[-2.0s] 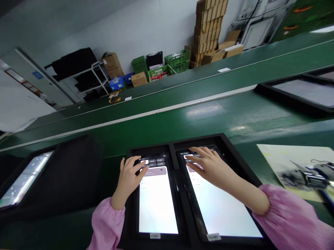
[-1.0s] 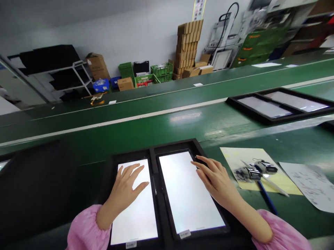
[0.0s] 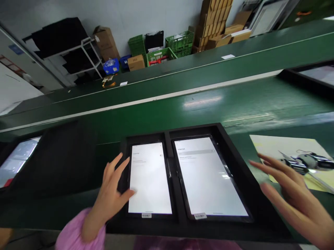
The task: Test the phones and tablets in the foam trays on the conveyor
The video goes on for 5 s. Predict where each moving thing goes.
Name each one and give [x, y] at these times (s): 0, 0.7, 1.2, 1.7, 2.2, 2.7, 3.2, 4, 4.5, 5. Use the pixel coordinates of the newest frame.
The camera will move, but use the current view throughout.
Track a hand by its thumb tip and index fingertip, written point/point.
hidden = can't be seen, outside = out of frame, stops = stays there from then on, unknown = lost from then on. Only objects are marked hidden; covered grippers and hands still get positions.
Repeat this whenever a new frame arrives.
black foam tray with two tablets: [175, 177] [160, 113] [216, 107] stops
clear protective film with label: hidden [199, 169] [199, 169] [199, 169] [199, 168] [200, 158] [188, 137] [192, 142] [185, 131] [186, 133]
left hand: [134, 186]/[127, 160] [125, 126]/[123, 125] [134, 144]/[136, 143] [134, 145]/[137, 143] [138, 147]/[137, 142] [188, 156]/[183, 157] [176, 135]/[174, 138] [181, 135]/[178, 140] [177, 132]/[177, 136] unknown
right hand: [256, 183]/[245, 165] [203, 115]/[207, 117] [199, 132]/[200, 135] [198, 202]/[194, 205] [190, 198]/[195, 206] [223, 172]/[217, 172] [254, 202]/[241, 187] [245, 204]/[241, 203] [232, 210]/[223, 199] [240, 175]/[230, 164]

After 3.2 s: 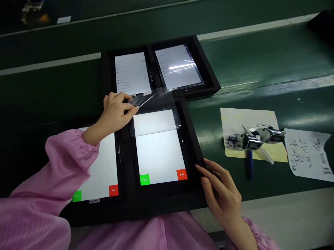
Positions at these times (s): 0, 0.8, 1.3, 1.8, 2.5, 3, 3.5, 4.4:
clear protective film with label: [155, 111] [157, 117] [145, 103] [146, 106] [146, 110] [147, 103] [154, 98] [162, 191]
right hand: [205, 177]/[197, 166] [197, 180]/[193, 181] [182, 194]/[177, 179] [199, 156]/[192, 142] [205, 143]/[194, 138] [203, 144]/[194, 138] [199, 142]/[196, 127] [198, 223]/[182, 210]

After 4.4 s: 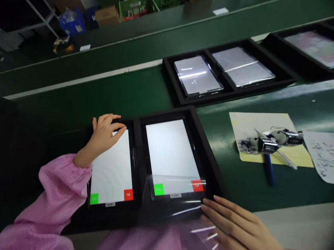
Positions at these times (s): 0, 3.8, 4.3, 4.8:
clear protective film with label: [175, 201] [168, 158] stops
clear protective film with label: [111, 168] hidden [109, 122] [106, 115]

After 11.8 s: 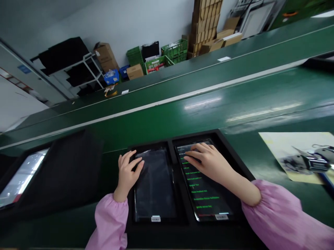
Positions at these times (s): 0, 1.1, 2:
left hand: [140, 162]/[142, 161] [138, 161]/[138, 157] [166, 170]/[163, 161]
right hand: [186, 157]/[186, 156] [202, 145]/[199, 139] [227, 160]/[215, 155]

